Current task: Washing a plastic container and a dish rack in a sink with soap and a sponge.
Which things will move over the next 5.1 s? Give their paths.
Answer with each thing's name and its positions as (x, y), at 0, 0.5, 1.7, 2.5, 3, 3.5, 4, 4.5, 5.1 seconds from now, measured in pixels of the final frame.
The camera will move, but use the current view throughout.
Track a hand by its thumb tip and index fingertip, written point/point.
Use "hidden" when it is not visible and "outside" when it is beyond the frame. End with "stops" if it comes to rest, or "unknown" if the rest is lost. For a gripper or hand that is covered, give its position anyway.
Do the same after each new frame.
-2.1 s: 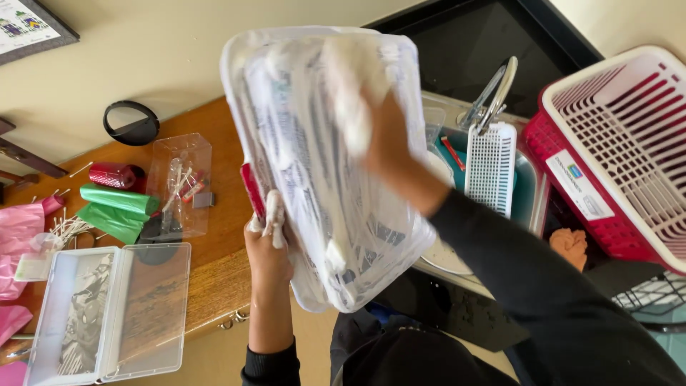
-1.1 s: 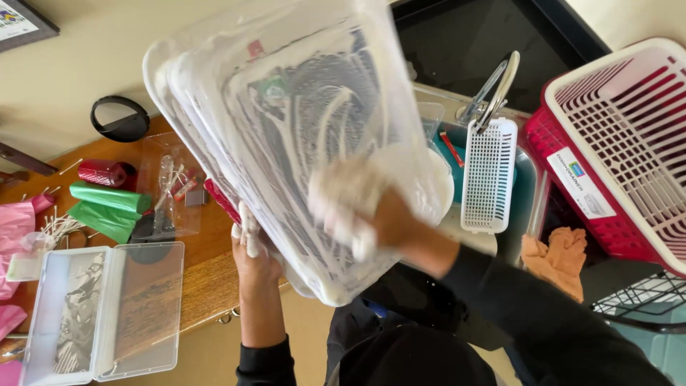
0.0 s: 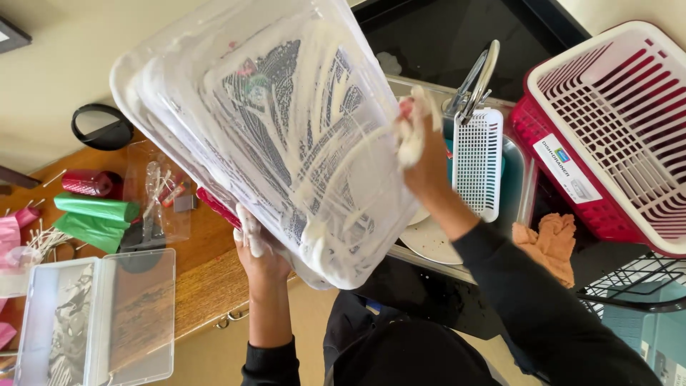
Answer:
clear plastic container with red latch: (277, 134) (309, 134) (307, 140) (267, 119) (368, 125) (355, 117) (388, 83) (345, 41) (305, 75)
pink sponge: (413, 123) (379, 98) (431, 42) (429, 169) (503, 229) (521, 205) (541, 213) (470, 119) (365, 102)
green dish soap bottle with red cap: hidden hidden hidden hidden (245, 80) (250, 77) (254, 74) (259, 92) (318, 225)
left hand: (248, 211)/(256, 190) (277, 212)/(285, 215) (263, 235)/(268, 246) (220, 206)/(232, 177) (283, 145)/(285, 135) (307, 101)/(300, 77) (285, 84)/(258, 51) (268, 98)/(242, 77) (323, 227)/(310, 203)
right hand: (387, 145)/(394, 107) (368, 117)/(364, 93) (410, 61)/(403, 40) (423, 148)/(410, 146) (476, 197)/(463, 191) (503, 210)/(507, 185) (517, 206)/(513, 209) (447, 108)/(450, 106) (353, 97)/(357, 86)

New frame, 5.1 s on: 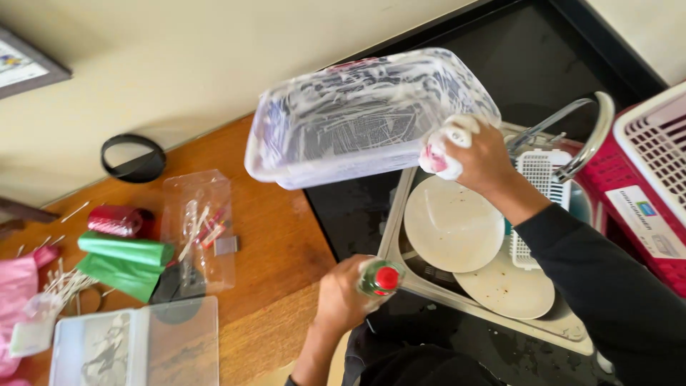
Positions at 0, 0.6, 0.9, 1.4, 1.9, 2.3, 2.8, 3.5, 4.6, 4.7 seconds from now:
clear plastic container with red latch: (370, 118) (351, 123) (362, 119) stops
pink sponge: (442, 153) (429, 155) (439, 257) (544, 303) (573, 306) stops
white slotted dish rack: (659, 145) (659, 145) (659, 145) (659, 145) (659, 145) outside outside outside outside outside
left hand: (391, 288)/(376, 261) (397, 296)/(388, 269) (401, 299)/(375, 258) (585, 321)/(582, 297) (652, 312)/(644, 286) (637, 314)/(622, 290) (602, 320)/(596, 294) (593, 320)/(583, 298) (580, 292)/(576, 287) (577, 284)/(577, 279)
right hand: (431, 149)/(437, 138) (432, 164)/(435, 142) (440, 268)/(440, 250) (566, 314)/(577, 299) outside outside outside outside unknown

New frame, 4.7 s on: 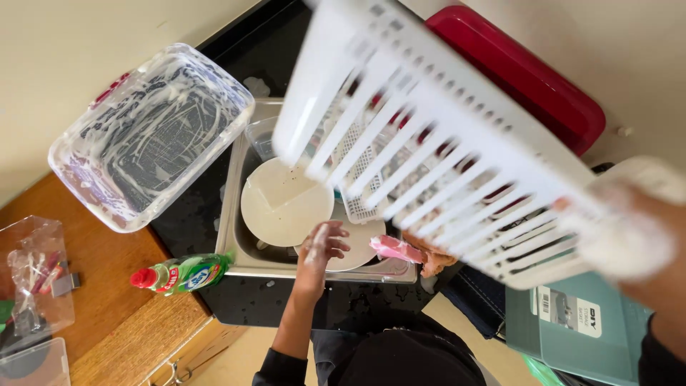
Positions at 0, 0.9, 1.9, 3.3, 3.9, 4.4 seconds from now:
white slotted dish rack: (439, 150) (304, 227) (306, 198) stops
left hand: (327, 231)/(340, 227) (210, 247)/(236, 231) (227, 239)/(204, 213) (302, 150)/(318, 142) (311, 149)/(315, 145) (321, 172)/(313, 150)
right hand: (585, 242)/(595, 215) (391, 279)/(376, 267) (398, 175)/(405, 160) (311, 151)/(312, 151) (323, 151)/(319, 159) (327, 167)/(334, 145)

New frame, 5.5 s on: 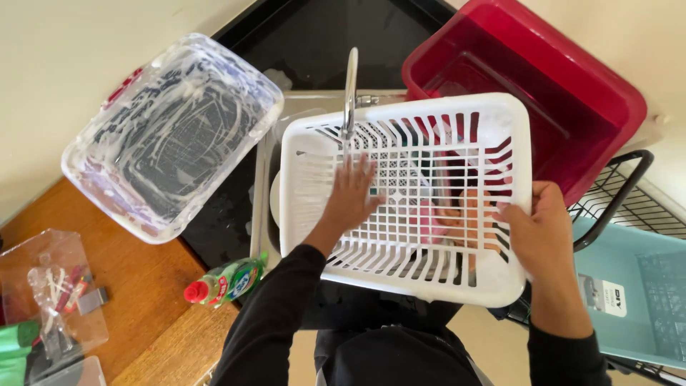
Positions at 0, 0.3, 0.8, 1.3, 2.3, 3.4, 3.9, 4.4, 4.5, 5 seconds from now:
white slotted dish rack: (407, 198) (421, 201) (388, 191) (386, 196) (376, 215) (231, 221) (245, 222) (333, 226) (357, 229) (406, 227)
left hand: (376, 190)/(369, 156) (377, 193)/(367, 160) (336, 168)/(315, 139) (368, 186)/(352, 153) (315, 193)/(309, 166) (204, 311)/(132, 246) (182, 325)/(119, 245) (198, 278)/(187, 217) (203, 262)/(196, 214) (245, 221)/(253, 185)
right hand: (506, 205)/(520, 194) (514, 221)/(530, 211) (482, 208)/(499, 212) (472, 203)/(478, 191) (478, 227)/(486, 215) (321, 147)/(338, 117) (336, 140)/(351, 141) (417, 158)/(417, 148) (447, 164)/(446, 145) (542, 182)/(540, 151)

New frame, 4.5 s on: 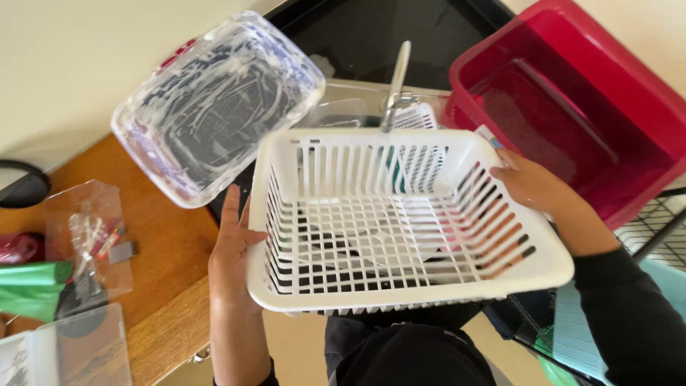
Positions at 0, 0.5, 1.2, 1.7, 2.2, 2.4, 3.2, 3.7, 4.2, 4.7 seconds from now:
white slotted dish rack: (399, 223) (448, 227) (554, 230) (535, 221) (498, 232) (477, 224) (405, 235) (424, 224) (291, 188) (260, 159)
left hand: (253, 234)/(247, 188) (289, 202)/(299, 168) (404, 157)/(403, 147) (412, 129)/(385, 124) (373, 172)/(356, 168) (351, 175)/(333, 172) (269, 197)/(265, 187) (305, 177)/(311, 153) (207, 218)/(167, 153) (198, 209)/(129, 157)
right hand: (493, 170)/(493, 152) (598, 199)/(598, 168) outside (625, 297)/outside (638, 231)/(663, 212) (615, 213)/(630, 194) (518, 201)/(508, 187) (562, 209)/(556, 188) (388, 137)/(394, 124) (376, 137)/(377, 150)

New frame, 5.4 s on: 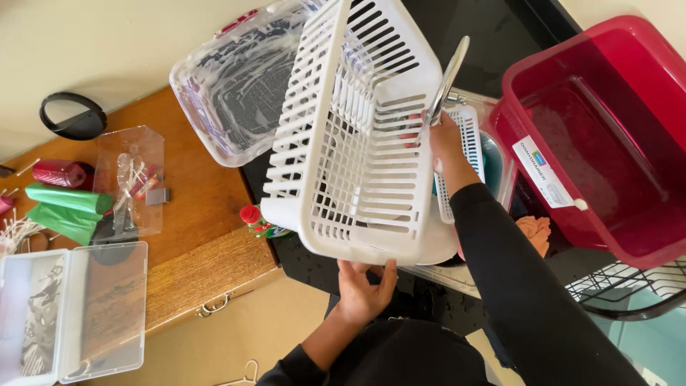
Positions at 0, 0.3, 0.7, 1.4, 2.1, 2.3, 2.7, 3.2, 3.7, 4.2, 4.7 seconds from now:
white slotted dish rack: (359, 134) (359, 139) (361, 131) (365, 110) (335, 103) (359, 117) (427, 175) (492, 220) (492, 230) (512, 268) (508, 277)
left hand: (390, 260)/(372, 248) (363, 245)/(372, 250) (382, 246)/(374, 228) (387, 200)/(377, 180) (426, 199)/(429, 190) (461, 265)/(461, 251) (447, 224)/(431, 186) (456, 161)/(458, 140) (434, 167)/(443, 162) (435, 128)/(434, 122) (452, 129)/(472, 96)
right hand: (422, 112)/(418, 114) (423, 97)/(426, 100) (403, 123)/(418, 92) (391, 139)/(387, 125) (451, 149)/(439, 146) (479, 157)/(471, 152) (550, 217)/(544, 211) (621, 274)/(610, 270) (624, 268)/(613, 264) (629, 336)/(624, 332) (624, 356)/(617, 353)

